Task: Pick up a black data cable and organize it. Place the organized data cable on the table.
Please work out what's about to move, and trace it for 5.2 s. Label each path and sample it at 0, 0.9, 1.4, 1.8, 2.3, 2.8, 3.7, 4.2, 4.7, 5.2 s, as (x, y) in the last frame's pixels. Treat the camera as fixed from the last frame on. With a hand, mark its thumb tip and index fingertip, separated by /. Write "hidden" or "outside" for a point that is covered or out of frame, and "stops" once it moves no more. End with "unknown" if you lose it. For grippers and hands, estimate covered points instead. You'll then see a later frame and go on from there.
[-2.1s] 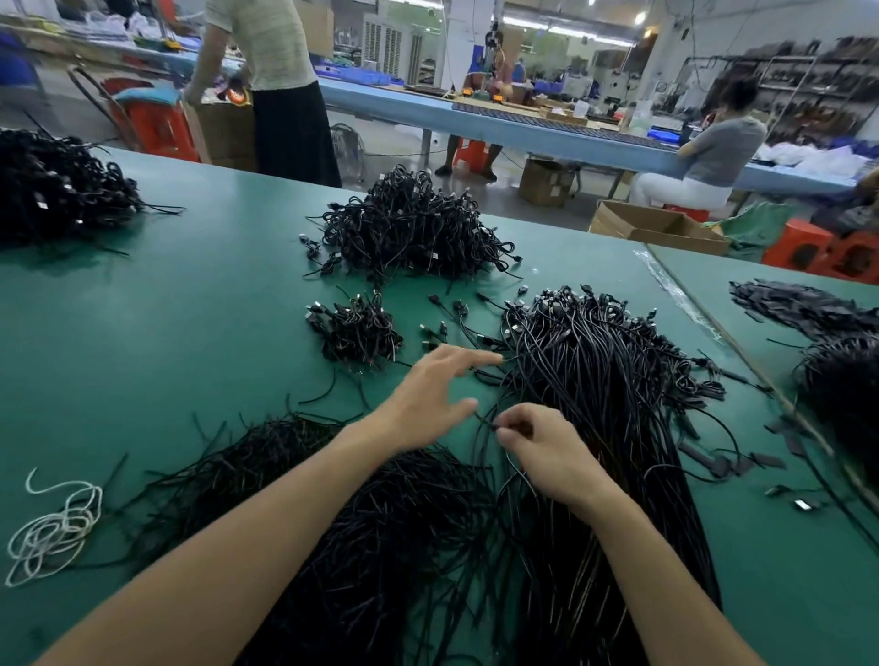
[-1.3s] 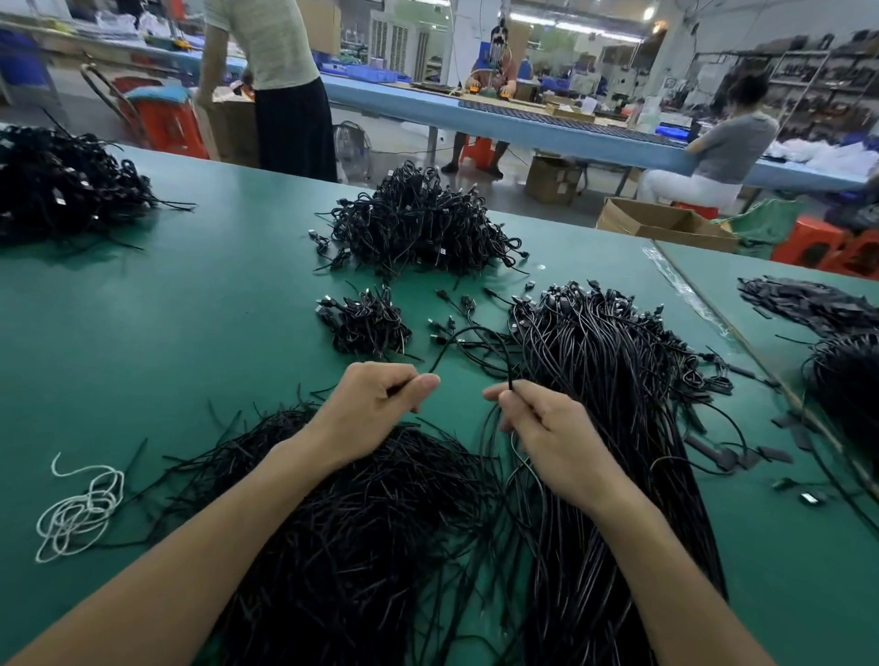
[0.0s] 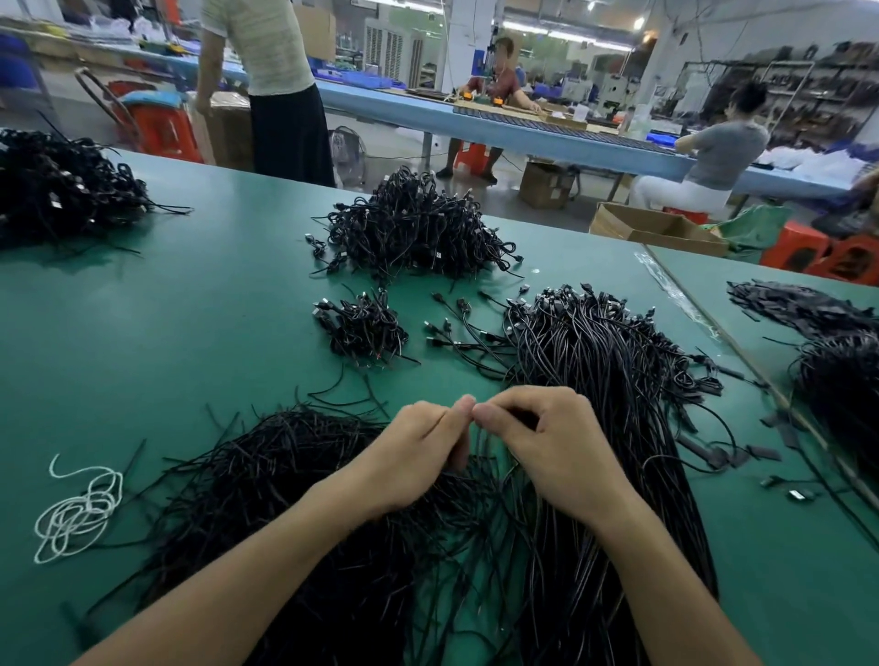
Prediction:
black USB data cable: (474, 416) (463, 395) (386, 369) (437, 391) (419, 445) (431, 445) (379, 389) (374, 383) (406, 417) (427, 409)
black twist tie: hidden hidden hidden hidden hidden hidden hidden (474, 449) (469, 402) (421, 403)
left hand: (475, 394)/(458, 467) (485, 382)/(472, 434) (400, 301)/(404, 341) (466, 381)/(469, 437) (467, 386)/(419, 439) (454, 388)/(470, 463) (373, 351)/(390, 406) (369, 344)/(386, 407) (408, 379)/(433, 444) (409, 359)/(463, 388)
right hand: (471, 406)/(472, 427) (473, 418)/(484, 431) (455, 402)/(440, 411) (440, 437)/(444, 453) (453, 421)/(472, 425) (444, 414)/(455, 416) (448, 484)/(433, 475) (479, 446)/(473, 440) (485, 400)/(490, 394) (449, 411)/(452, 403)

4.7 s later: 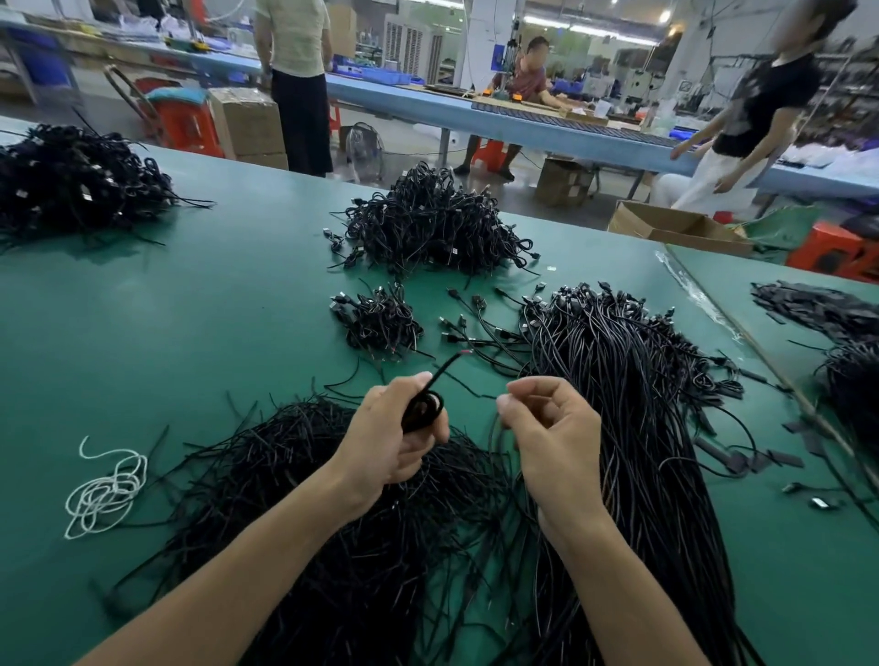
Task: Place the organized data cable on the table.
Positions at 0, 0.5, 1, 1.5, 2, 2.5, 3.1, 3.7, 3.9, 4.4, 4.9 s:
black USB data cable: (420, 411) (441, 403) (430, 402) (448, 405) (413, 472) (362, 544) (422, 477) (436, 470) (436, 473) (474, 415) (470, 406)
black twist tie: (483, 397) (436, 397) (452, 405) hidden hidden hidden hidden hidden hidden hidden hidden
left hand: (423, 373)/(447, 438) (425, 353)/(478, 383) (418, 359)/(465, 391) (444, 361)/(431, 437) (459, 389)/(439, 478) (462, 555)/(459, 537) (472, 435)/(469, 457) (477, 410)/(484, 420) (478, 416)/(485, 425) (483, 416)/(488, 412) (453, 402)/(486, 388)
right hand: (499, 396)/(505, 389) (464, 406)/(466, 398) (448, 411)/(446, 425) (450, 468)/(443, 463) (440, 448)/(434, 450) (449, 500)/(441, 491) (469, 427)/(477, 428) (481, 421)/(477, 417) (479, 422)/(475, 422) (481, 397)/(497, 398) (478, 411)/(515, 411)

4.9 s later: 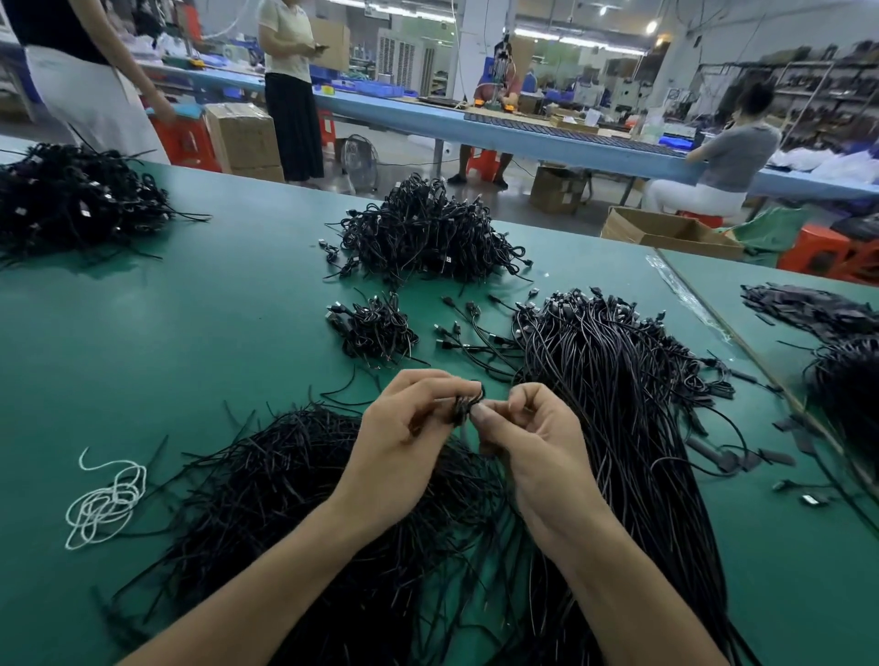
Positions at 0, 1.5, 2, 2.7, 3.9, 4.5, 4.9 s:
black USB data cable: (463, 409) (448, 428) (454, 409) (445, 395) hidden hidden hidden
black USB data cable: hidden hidden hidden hidden (463, 379) (460, 417) (486, 405)
left hand: (446, 405)/(478, 391) (414, 356)/(467, 377) (457, 398)/(478, 463) (451, 423)/(456, 392) (397, 346)/(381, 386) (459, 408)/(436, 431) (483, 428)/(455, 497)
right hand: (471, 414)/(506, 412) (457, 446)/(499, 454) (475, 412)/(503, 430) (464, 432)/(488, 431) (545, 383)/(544, 414) (471, 439)/(460, 406) (506, 384)/(499, 412)

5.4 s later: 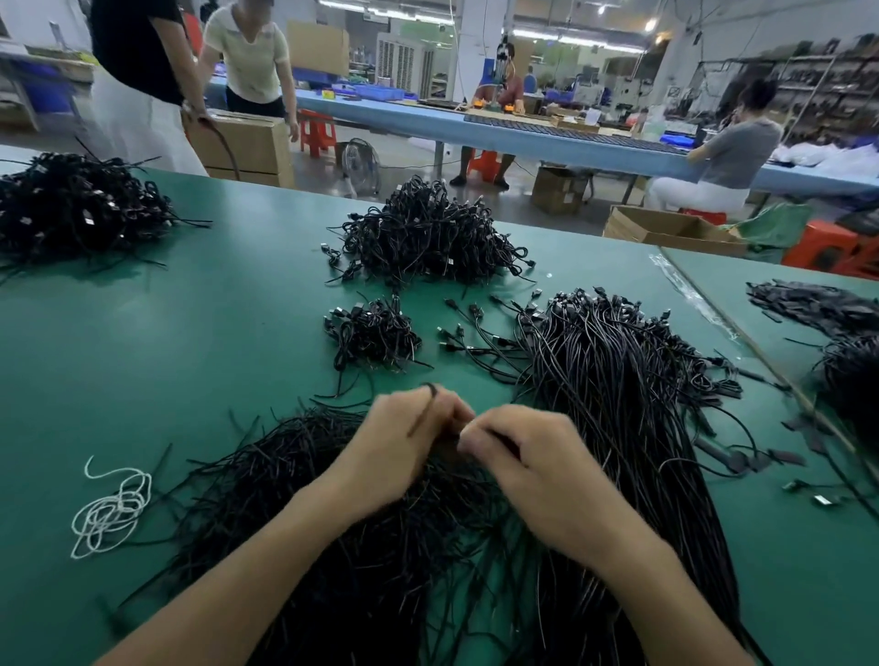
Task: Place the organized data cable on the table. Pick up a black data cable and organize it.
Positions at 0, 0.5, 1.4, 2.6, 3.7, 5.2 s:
black USB data cable: (431, 405) (410, 411) (408, 397) (422, 453) (357, 417) (407, 411)
left hand: (455, 390)/(469, 430) (392, 331)/(442, 355) (396, 326)/(447, 342) (437, 387)/(481, 456) (347, 360)/(362, 437) (381, 353)/(454, 375)
right hand: (462, 433)/(462, 451) (446, 448)/(444, 483) (430, 472)/(421, 498) (437, 416)/(444, 423) (430, 511)/(433, 513) (428, 421)/(431, 421)

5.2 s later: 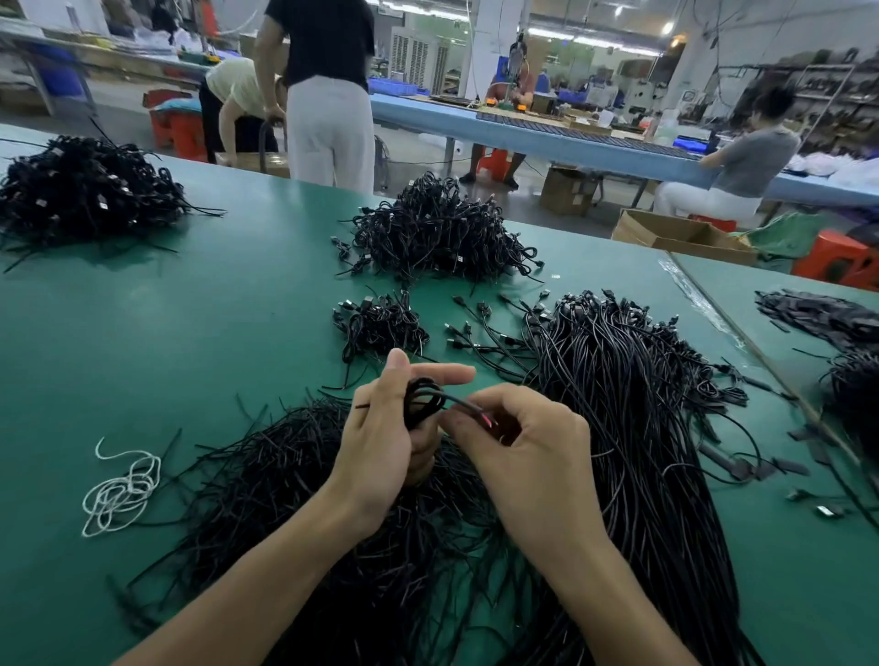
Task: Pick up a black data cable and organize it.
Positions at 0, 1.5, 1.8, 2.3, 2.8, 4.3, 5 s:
black USB data cable: (422, 404) (383, 556) (382, 556) (450, 462) (435, 482) (448, 428) (434, 429)
left hand: (398, 346)/(469, 370) (450, 545)/(462, 527) (455, 549)/(457, 528) (470, 442)/(483, 429) (466, 466)/(474, 456) (407, 367)/(476, 384) (415, 402)/(458, 398)
right hand: (442, 414)/(445, 414) (461, 511)/(439, 492) (457, 509)/(428, 483) (467, 428)/(462, 414) (481, 443)/(463, 434) (451, 434)/(441, 448) (442, 450)/(441, 467)

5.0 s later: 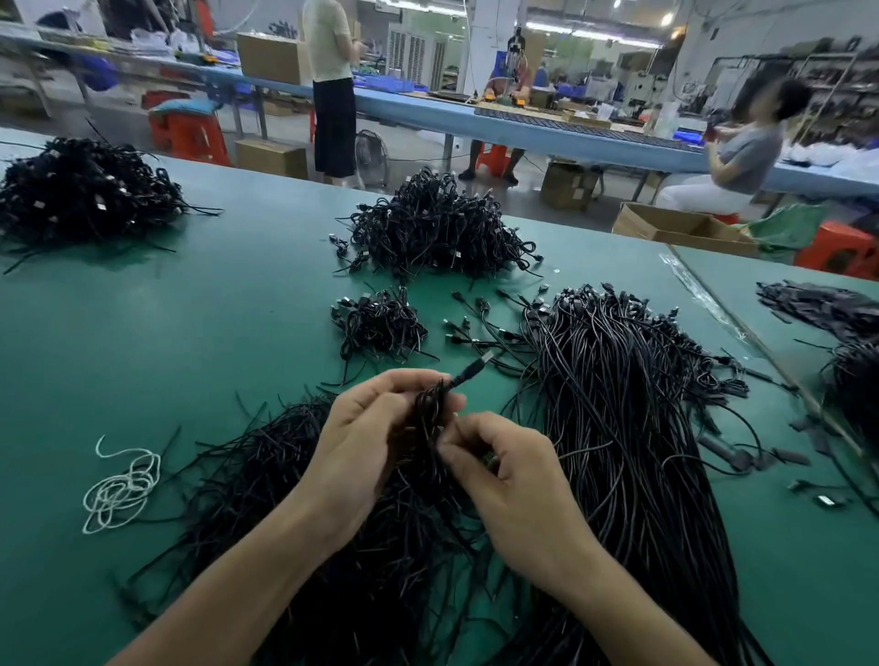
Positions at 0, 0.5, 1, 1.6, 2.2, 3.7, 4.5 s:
black USB data cable: (429, 423) (467, 399) (459, 411) (450, 383) (381, 307) hidden hidden
black USB data cable: hidden hidden hidden hidden hidden (441, 365) (478, 367)
left hand: (410, 397)/(452, 392) (466, 448)/(476, 422) (464, 376)/(488, 430) (449, 396)/(454, 400) (368, 324)/(371, 305) (439, 332)/(465, 340) (462, 374)/(442, 438)
right hand: (438, 445)/(435, 461) (479, 401)/(476, 403) (471, 414)/(468, 412) (505, 407)/(501, 407) (589, 426)/(589, 426) (462, 361)/(461, 391) (507, 363)/(494, 377)

